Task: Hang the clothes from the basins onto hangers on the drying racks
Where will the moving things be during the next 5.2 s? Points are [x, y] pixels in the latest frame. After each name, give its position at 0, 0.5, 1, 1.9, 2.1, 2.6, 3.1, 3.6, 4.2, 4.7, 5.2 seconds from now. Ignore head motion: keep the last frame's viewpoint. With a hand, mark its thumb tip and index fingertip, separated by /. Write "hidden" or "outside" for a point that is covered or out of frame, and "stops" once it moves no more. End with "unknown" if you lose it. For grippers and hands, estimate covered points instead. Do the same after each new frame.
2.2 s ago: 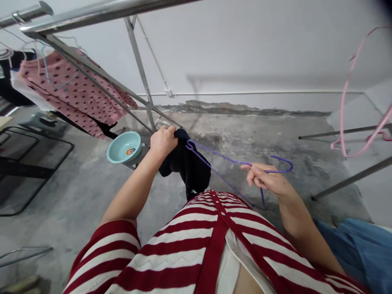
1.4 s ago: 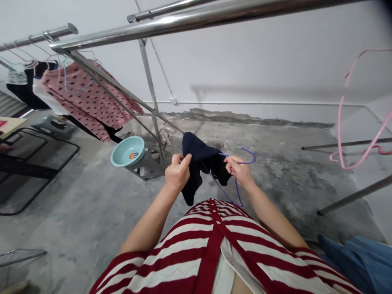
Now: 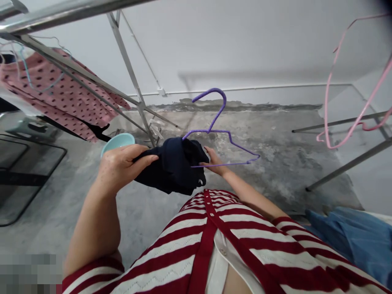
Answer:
navy jacket: [175, 166] [184, 162] [184, 146] [198, 170] [192, 168] [177, 163] [188, 167] [188, 155] [152, 138] [116, 133] [172, 136]
purple hanger: [209, 145] [174, 145] [181, 127] [201, 143] [195, 148] [177, 151] [191, 144] [187, 133] [120, 66] [84, 44] [86, 48]
left hand: [156, 156]/[148, 154] [133, 158]/[129, 157] [145, 151]/[143, 149] [157, 152]/[157, 155] [162, 162]/[163, 155] [145, 165]/[144, 164] [131, 162]/[134, 156] [137, 157]/[139, 158] [152, 183]/[153, 187] [130, 193]/[133, 196] [139, 189]/[140, 193]
right hand: [203, 163]/[206, 150] [226, 129]/[223, 127] [221, 150]/[218, 145] [218, 151]/[217, 153] [214, 154]/[213, 155] [206, 159]/[204, 152] [193, 166]/[194, 162] [190, 151]/[191, 148] [98, 112]/[111, 109] [45, 87]/[65, 90] [132, 144]/[135, 137]

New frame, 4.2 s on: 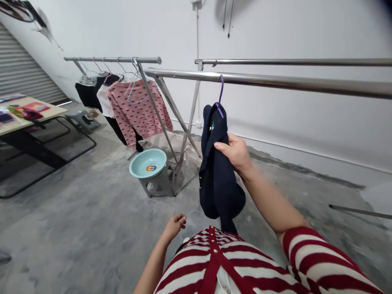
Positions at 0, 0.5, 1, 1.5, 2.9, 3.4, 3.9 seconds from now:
navy jacket: [219, 171] [154, 152] [292, 180] stops
purple hanger: [219, 108] [191, 87] stops
left hand: [188, 217]/[186, 221] [159, 219]/[158, 224] [169, 218]/[167, 222] [206, 226]/[203, 229] [286, 270]/[273, 264] [327, 284]/[312, 273] outside
right hand: [215, 143]/[216, 140] [169, 109]/[175, 114] [195, 170]/[197, 163] [245, 261]/[244, 260] unknown

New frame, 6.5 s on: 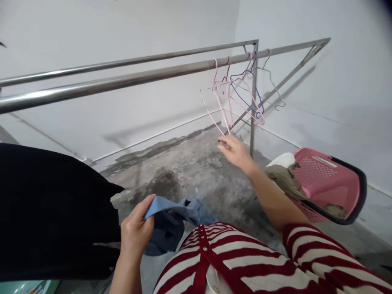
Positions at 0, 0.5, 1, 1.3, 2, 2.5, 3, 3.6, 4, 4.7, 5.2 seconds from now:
light blue shirt: [171, 222] [153, 238] [145, 217] [142, 206] [171, 185] [191, 196] [189, 212] [178, 202] [174, 207] [183, 186] [184, 189]
light pink hanger: [216, 105] [209, 107] [217, 131] [214, 185] [200, 186] [227, 189] [222, 196] [201, 182] [178, 194] [163, 174] [164, 182]
left hand: [150, 208]/[153, 196] [131, 217]/[136, 202] unknown
right hand: [220, 149]/[216, 143] [212, 121]/[212, 110] [221, 150]/[223, 143] [218, 179]/[214, 174] [197, 179]/[195, 176] [222, 182]/[221, 180] [214, 191]/[212, 189] [209, 190]/[210, 187] unknown

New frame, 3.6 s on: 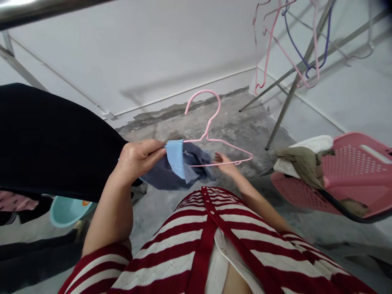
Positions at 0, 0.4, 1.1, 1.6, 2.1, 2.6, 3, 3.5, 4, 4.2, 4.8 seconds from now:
light blue shirt: [178, 165] [176, 168] [187, 151] [188, 154] [193, 164] [201, 164] [203, 163] [211, 158] [211, 161] [210, 159] [187, 150]
light pink hanger: [205, 149] [180, 158] [166, 136] [166, 144] [195, 151] [190, 150] [194, 152] [225, 136] [225, 138] [215, 139] [168, 130]
left hand: [166, 151]/[165, 150] [145, 162]/[148, 160] [140, 150]/[144, 143] [136, 156]/[141, 151] [157, 157]/[163, 152] [174, 152]/[175, 144] [174, 153]/[179, 146] [153, 154]/[156, 154] [146, 149]/[149, 150] [159, 150]/[160, 144] [151, 137]/[149, 132]

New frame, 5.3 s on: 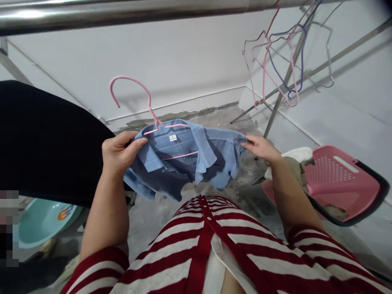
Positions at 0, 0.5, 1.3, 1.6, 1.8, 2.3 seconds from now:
light blue shirt: [184, 159] [180, 156] [148, 144] [127, 149] [118, 147] [109, 136]
light pink hanger: [164, 136] [176, 132] [99, 66] [74, 75] [76, 83] [67, 79]
left hand: [147, 140]/[144, 137] [151, 133]/[150, 129] [148, 201]/[150, 200] [138, 206]/[143, 205] [129, 211]/[135, 208] [143, 206]/[148, 205]
right hand: [242, 145]/[242, 146] [230, 137]/[224, 131] [105, 113]/[120, 114] [78, 117]/[98, 118] [86, 132]/[97, 130] [146, 191]/[142, 184]

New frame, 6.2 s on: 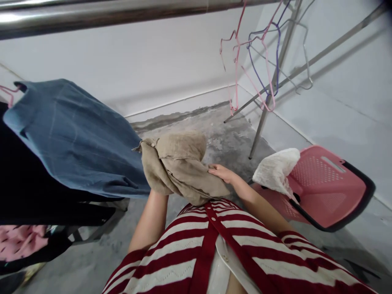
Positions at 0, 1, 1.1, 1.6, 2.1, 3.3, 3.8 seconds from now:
khaki garment: [181, 166] [203, 172] [206, 177] [194, 169] [195, 169] [195, 168] [192, 169]
right hand: [207, 171]/[204, 168] [230, 152]/[229, 151] [219, 162]/[214, 163] [205, 196]/[196, 190] [221, 157]/[216, 152] [232, 163]/[224, 150] [227, 167]/[222, 164]

